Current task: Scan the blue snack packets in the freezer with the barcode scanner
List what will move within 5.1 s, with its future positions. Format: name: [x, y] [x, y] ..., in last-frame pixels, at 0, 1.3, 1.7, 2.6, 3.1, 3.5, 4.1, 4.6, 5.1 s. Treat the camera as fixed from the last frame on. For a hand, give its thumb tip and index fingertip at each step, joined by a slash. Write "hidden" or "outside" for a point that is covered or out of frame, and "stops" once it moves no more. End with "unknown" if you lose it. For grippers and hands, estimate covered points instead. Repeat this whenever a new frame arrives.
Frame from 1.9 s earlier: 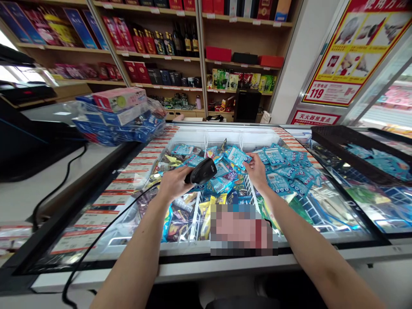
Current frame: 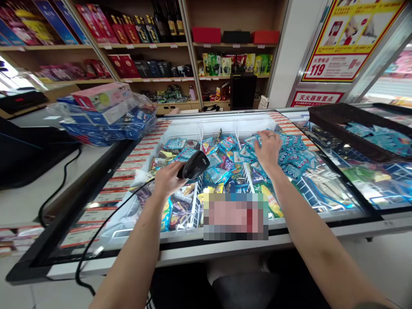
black corded barcode scanner: [194, 166] [195, 166] [199, 168] [204, 169] [204, 168] [199, 165] [184, 159] [168, 155] [155, 155]
blue snack packet: hidden [223, 157] [235, 146] [233, 148] [232, 149] [246, 145] [248, 146] hidden hidden
left hand: [186, 174]/[188, 165] [187, 176]/[188, 166] [189, 176]/[192, 167] [194, 177]/[196, 168] [193, 177]/[197, 168] [190, 174]/[191, 165] [178, 171]/[174, 161] [168, 167]/[161, 161] [156, 167]/[148, 162]
right hand: [256, 141]/[257, 134] [226, 161]/[228, 151] [241, 150]/[242, 143] [241, 151]/[242, 145] [240, 151]/[241, 145] [251, 145]/[253, 138] [238, 155]/[238, 151] [222, 166]/[219, 157] [185, 177]/[185, 156]

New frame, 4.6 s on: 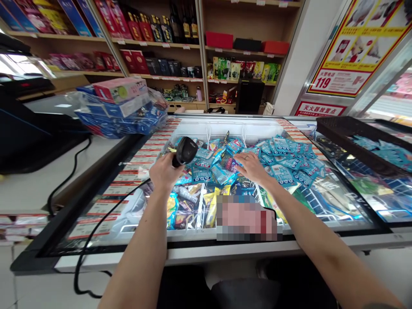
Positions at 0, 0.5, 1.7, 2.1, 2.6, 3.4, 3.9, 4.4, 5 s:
black corded barcode scanner: [184, 152] [171, 151] [166, 151] [165, 150] [179, 155] [206, 159] [225, 160] stops
blue snack packet: hidden [186, 143] [186, 143] [185, 143] [209, 146] [253, 146] [256, 150] stops
left hand: [183, 163]/[177, 157] [172, 162]/[164, 157] [166, 161]/[158, 157] [164, 161]/[158, 156] [174, 166]/[171, 157] [197, 168]/[199, 159] [218, 168]/[218, 160] stops
right hand: [236, 166]/[233, 158] [201, 175]/[201, 154] [208, 150]/[204, 143] [193, 153]/[193, 151] [209, 151]/[208, 142] [259, 146]/[262, 144] [262, 152]/[264, 147] [259, 154]/[260, 149] [262, 152]/[264, 146]

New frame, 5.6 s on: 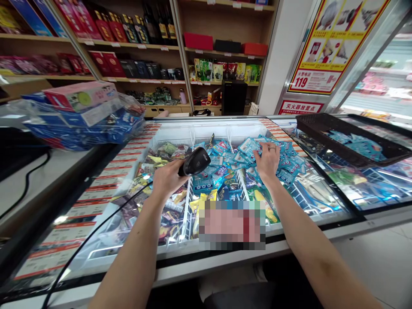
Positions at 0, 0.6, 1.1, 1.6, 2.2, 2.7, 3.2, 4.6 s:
black corded barcode scanner: [195, 162] [189, 162] [190, 162] [191, 164] [194, 166] [198, 168] [201, 172] [196, 167]
blue snack packet: hidden hidden [227, 159] [238, 158] [230, 173] [231, 162] [232, 161] [248, 149]
left hand: [188, 173]/[187, 163] [183, 172]/[181, 163] [183, 173]/[181, 163] [186, 175]/[183, 165] [187, 177]/[186, 166] [189, 179]/[189, 171] [191, 181]/[192, 173] [188, 177]/[188, 167]
right hand: [257, 150]/[260, 143] [225, 169]/[219, 159] [237, 156]/[233, 153] [242, 154]/[243, 145] [232, 166]/[229, 162] [236, 164]/[234, 152] [236, 162]/[235, 151] [250, 152]/[251, 143]

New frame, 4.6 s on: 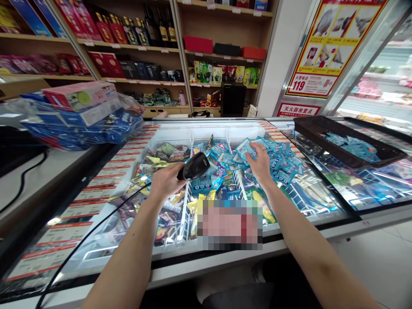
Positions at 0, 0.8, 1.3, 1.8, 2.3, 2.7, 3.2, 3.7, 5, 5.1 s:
black corded barcode scanner: [194, 167] [193, 166] [190, 165] [188, 163] [187, 163] [186, 162] [187, 162] [189, 164] [199, 169] [199, 169]
blue snack packet: [246, 149] [255, 152] hidden hidden hidden hidden hidden hidden hidden hidden
blue snack packet: hidden hidden hidden hidden hidden hidden [205, 150] [214, 149] [230, 153] [230, 153]
left hand: [187, 177]/[187, 167] [187, 177]/[186, 167] [184, 175]/[183, 165] [183, 173]/[179, 165] [182, 173]/[179, 165] [180, 173]/[178, 166] [179, 174]/[177, 164] [182, 175]/[180, 164] [189, 179]/[190, 171] [189, 179]/[190, 171]
right hand: [248, 153]/[249, 144] [256, 151]/[260, 146] [253, 150]/[260, 142] [217, 183]/[210, 172] [219, 174]/[214, 170] [211, 172]/[200, 164] [204, 159]/[206, 145] [216, 148]/[221, 145] [232, 158]/[238, 154] [232, 159]/[238, 155]

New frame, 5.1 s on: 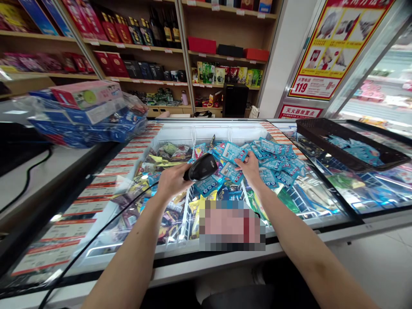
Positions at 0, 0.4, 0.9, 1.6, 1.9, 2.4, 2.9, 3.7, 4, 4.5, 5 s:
black corded barcode scanner: [202, 168] [202, 169] [199, 166] [196, 165] [194, 164] [191, 163] [192, 163] [199, 167] [202, 169] stops
blue snack packet: hidden hidden [206, 183] [206, 183] [206, 183] [206, 182] [207, 180] [232, 154] stops
left hand: [192, 178]/[193, 171] [193, 178]/[193, 171] [191, 176]/[190, 167] [189, 175]/[188, 166] [188, 174]/[186, 165] [186, 173]/[183, 165] [186, 174]/[184, 164] [191, 177]/[190, 169] [191, 178]/[193, 169] stops
right hand: [235, 159]/[241, 155] [236, 159]/[242, 152] [238, 159]/[239, 153] [230, 162]/[235, 156] [231, 160]/[235, 155] [211, 188]/[217, 174] [216, 183]/[220, 175] [242, 155]/[241, 153] stops

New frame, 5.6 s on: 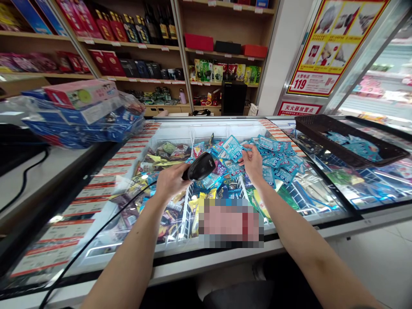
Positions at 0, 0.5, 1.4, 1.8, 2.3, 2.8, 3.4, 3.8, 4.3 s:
black corded barcode scanner: [200, 167] [198, 167] [179, 166] [169, 167] [165, 166] [168, 169] [183, 171] [208, 160] [212, 163]
blue snack packet: [233, 149] [246, 148] hidden hidden hidden hidden hidden hidden hidden
blue snack packet: hidden hidden [196, 169] [196, 169] [200, 171] [205, 165] [232, 154] [237, 152] [236, 153]
left hand: [191, 177]/[192, 167] [190, 176]/[190, 167] [172, 177]/[170, 166] [161, 178]/[160, 168] [159, 179]/[157, 168] [159, 180]/[160, 170] [173, 182]/[175, 171] [202, 171]/[200, 162] [202, 173]/[205, 164]
right hand: [245, 151]/[244, 146] [251, 148]/[251, 145] [236, 158]/[234, 155] [216, 169]/[209, 163] [203, 176]/[198, 173] [199, 173]/[207, 159] [241, 154]/[243, 151] [248, 151]/[249, 149] [246, 152]/[247, 149]

